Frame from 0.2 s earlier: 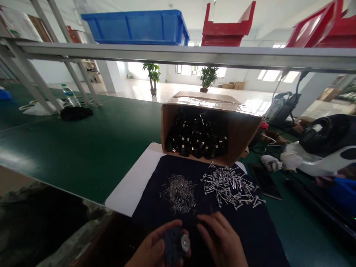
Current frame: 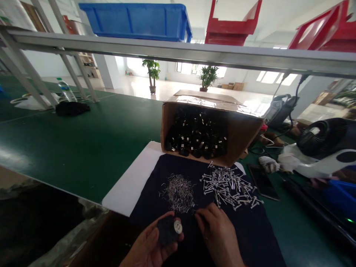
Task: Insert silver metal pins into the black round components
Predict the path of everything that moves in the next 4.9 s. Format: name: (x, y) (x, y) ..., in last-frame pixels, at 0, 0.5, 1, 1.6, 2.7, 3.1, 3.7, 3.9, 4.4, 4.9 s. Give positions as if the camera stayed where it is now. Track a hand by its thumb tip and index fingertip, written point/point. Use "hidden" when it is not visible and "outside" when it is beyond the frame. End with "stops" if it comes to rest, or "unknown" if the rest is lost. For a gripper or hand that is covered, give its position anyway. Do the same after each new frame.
black round component with metal cap: (169, 230) (168, 228) (176, 227) (189, 236) (199, 232) (203, 230) (196, 217) (198, 220) (197, 220) (202, 218)
small screwdriver: hidden hidden hidden (211, 228) (225, 240) (230, 244) (226, 231) (225, 227) (223, 219) (243, 229)
long silver screw: hidden hidden hidden hidden hidden hidden (211, 211) (209, 225) (205, 228) hidden
left hand: (159, 227)/(170, 214) (157, 225)/(169, 214) (166, 225)/(177, 212) (182, 238)/(190, 222) (192, 241)/(193, 214) (212, 245)/(208, 234) (205, 227)/(201, 220) (206, 230)/(204, 220) (205, 233)/(202, 224) (206, 234)/(208, 222)
right hand: (199, 211)/(196, 215) (196, 212)/(194, 212) (203, 218)/(199, 225) (201, 239)/(199, 253) unknown

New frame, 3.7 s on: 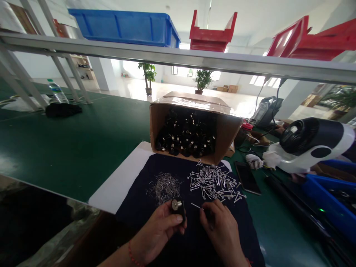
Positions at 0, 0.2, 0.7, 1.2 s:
black round component with metal cap: (179, 211) (180, 213) (180, 213) (186, 212)
small screwdriver: (207, 222) (206, 219) (206, 212) (221, 219)
long silver screw: (196, 206) (192, 219) (189, 221) hidden
left hand: (186, 219)/(184, 214) (186, 222)/(186, 213) (185, 224)/(185, 217) (188, 227)/(192, 215)
right hand: (205, 209)/(202, 211) (201, 220)/(198, 223) (196, 222)/(190, 222) (216, 199)/(218, 225)

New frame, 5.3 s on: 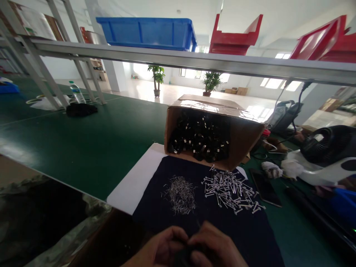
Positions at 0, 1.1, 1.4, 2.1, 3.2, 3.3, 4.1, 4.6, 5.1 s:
black round component with metal cap: (181, 255) (188, 206) (199, 226) (200, 234) (209, 239) (205, 235) (201, 218) stops
small screwdriver: (200, 229) (218, 249) (224, 255) (221, 223) (238, 253) (246, 232) (234, 225) (227, 222) (240, 238)
long silver screw: hidden hidden hidden hidden hidden hidden (214, 226) (207, 230) hidden
left hand: outside/(187, 241) (182, 206)/(186, 193) (191, 224)/(198, 209) (198, 242)/(200, 214) (220, 261)/(215, 244) (219, 256)/(213, 241) (210, 231)/(206, 224) (208, 234)/(206, 227) (205, 238)/(207, 228)
right hand: (194, 251)/(189, 248) (209, 214)/(203, 219) (214, 234)/(206, 240) (212, 237)/(205, 243) (234, 259)/(218, 244) (234, 235)/(223, 225) (224, 230)/(220, 234) (218, 232)/(212, 234) (226, 219)/(227, 240)

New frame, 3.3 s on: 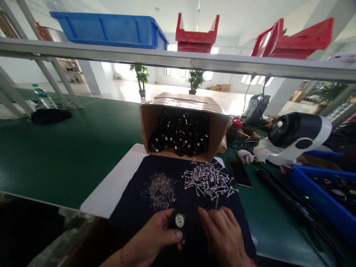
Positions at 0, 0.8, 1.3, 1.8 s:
black round component with metal cap: (179, 222) (175, 208) (175, 210) (178, 210)
small screwdriver: (216, 213) (206, 209) (200, 207) (211, 220)
long silver screw: hidden (191, 214) (182, 218) hidden
left hand: (188, 238)/(186, 227) (183, 217)/(181, 213) (180, 221)/(180, 215) (180, 226)/(183, 216)
right hand: (206, 218)/(198, 211) (200, 215)/(196, 220) (192, 218)/(186, 221) (199, 205)/(202, 223)

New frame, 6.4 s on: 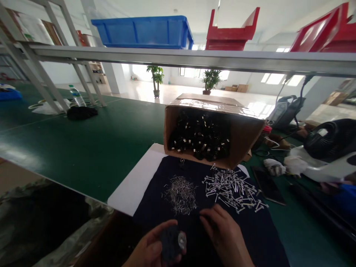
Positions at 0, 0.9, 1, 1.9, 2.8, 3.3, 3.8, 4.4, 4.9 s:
black round component with metal cap: hidden (165, 229) (164, 229) (174, 233) (189, 244) (192, 239) (187, 234) (188, 224) (198, 225)
small screwdriver: hidden hidden hidden hidden (207, 229) (219, 232) (231, 235) (231, 232) (231, 230)
right hand: (200, 218)/(197, 217) (199, 220)/(191, 217) (201, 222)/(192, 222) (204, 221)/(199, 225) (198, 245)/(194, 255) unknown

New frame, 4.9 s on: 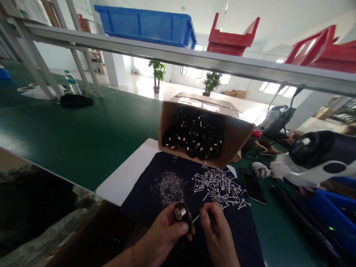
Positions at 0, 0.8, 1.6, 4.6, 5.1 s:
black round component with metal cap: (183, 215) (186, 211) (194, 213) hidden hidden
black round component with metal cap: (174, 159) (174, 159) (174, 159) (174, 161) (169, 192)
small screwdriver: (213, 222) hidden (225, 224) hidden hidden
left hand: (192, 227)/(188, 217) (191, 223)/(190, 215) (195, 230)/(197, 224) (178, 166)/(180, 163) unknown
right hand: (203, 210)/(201, 216) (200, 222)/(196, 225) (225, 205)/(223, 228) unknown

